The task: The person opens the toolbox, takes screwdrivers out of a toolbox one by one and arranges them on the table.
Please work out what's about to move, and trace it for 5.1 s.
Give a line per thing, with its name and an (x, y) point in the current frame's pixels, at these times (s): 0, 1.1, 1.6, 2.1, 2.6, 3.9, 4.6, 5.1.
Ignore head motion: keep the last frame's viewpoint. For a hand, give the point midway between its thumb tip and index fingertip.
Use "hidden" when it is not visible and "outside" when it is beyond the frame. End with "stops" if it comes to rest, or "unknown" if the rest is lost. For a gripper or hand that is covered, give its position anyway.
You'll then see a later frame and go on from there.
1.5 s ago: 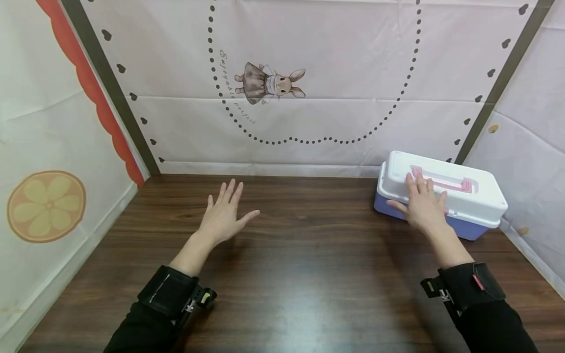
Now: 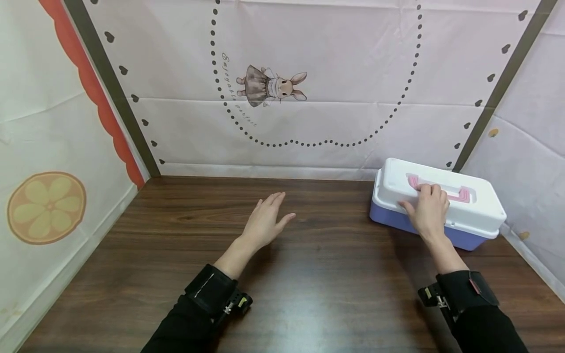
blue toolbox with white lid and pink handle: (438, 204) (409, 212) (395, 210) (366, 209) (352, 210) (336, 217) (317, 225) (318, 226)
left hand: (278, 204) (346, 197) (337, 204) (323, 216) (316, 226) (289, 204) (283, 236) (297, 235)
right hand: (396, 195) (364, 207) (351, 211) (337, 219) (332, 224) (353, 205) (333, 200) (332, 201)

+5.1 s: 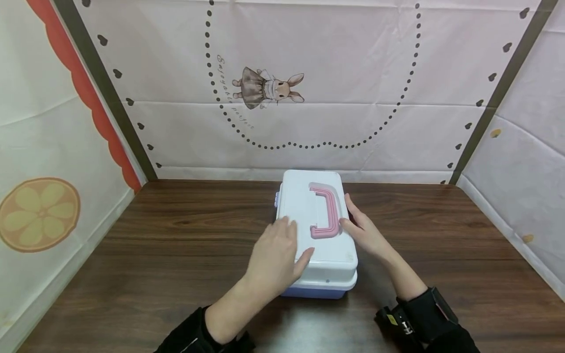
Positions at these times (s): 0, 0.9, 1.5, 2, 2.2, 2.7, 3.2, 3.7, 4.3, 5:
blue toolbox with white lid and pink handle: (315, 231) (313, 232) (314, 232) (313, 233) (313, 232) (313, 233) (311, 234) (310, 233) (303, 230) (300, 229)
left hand: (294, 240) (329, 256) (328, 256) (329, 255) (329, 255) (328, 257) (324, 252) (324, 251) (327, 255) (305, 238)
right hand: (331, 205) (337, 199) (333, 220) (336, 217) (337, 218) (333, 212) (329, 208) (331, 208) (320, 201) (337, 220)

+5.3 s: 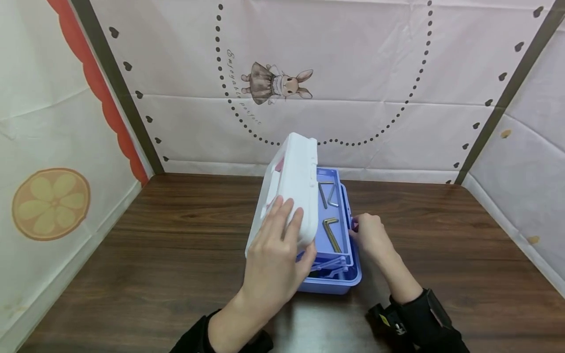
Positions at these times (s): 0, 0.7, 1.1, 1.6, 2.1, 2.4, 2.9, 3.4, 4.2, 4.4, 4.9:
blue toolbox with white lid and pink handle: (305, 224) (289, 225) (281, 226) stops
left hand: (294, 226) (190, 240) (175, 258) (182, 262) (183, 222) (200, 202) (204, 201) (202, 203) stops
right hand: (337, 227) (338, 231) (337, 230) (338, 230) (338, 230) (337, 231) (338, 231) (339, 232) (294, 200) (283, 196) (279, 192)

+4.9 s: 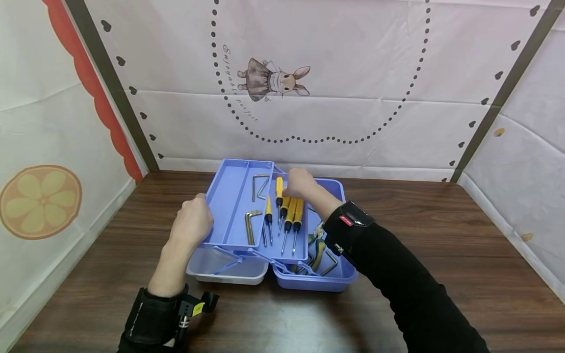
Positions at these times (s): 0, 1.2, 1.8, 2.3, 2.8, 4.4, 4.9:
yellow-handled screwdriver: (284, 208) (288, 189) (327, 159) (385, 184) (424, 214) (457, 252) (454, 252)
right hand: (275, 190) (276, 176) (312, 147) (367, 173) (406, 200) (438, 236) (436, 237)

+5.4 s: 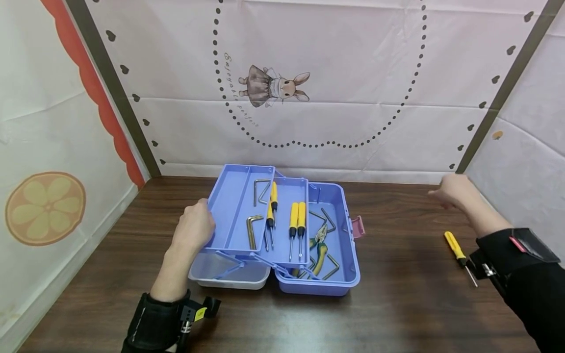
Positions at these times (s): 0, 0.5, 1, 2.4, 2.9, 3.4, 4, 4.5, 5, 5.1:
yellow-handled screwdriver: (293, 226) (293, 226) (293, 226) (292, 221) (291, 193) (336, 169) (403, 202) (435, 231) (443, 247) (442, 248)
right hand: (419, 197) (356, 172) (293, 190) (276, 209) (278, 187) (321, 164) (385, 193) (417, 222) (425, 237) (425, 239)

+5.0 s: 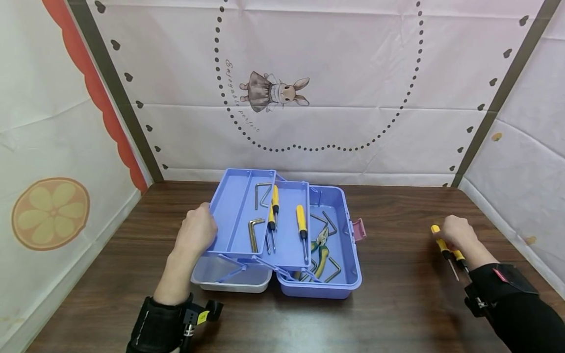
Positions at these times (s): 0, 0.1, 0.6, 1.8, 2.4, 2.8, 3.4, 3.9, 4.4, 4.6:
right hand: (426, 239) (426, 240) (426, 239) (399, 202) (325, 189) (295, 196) (284, 205) stops

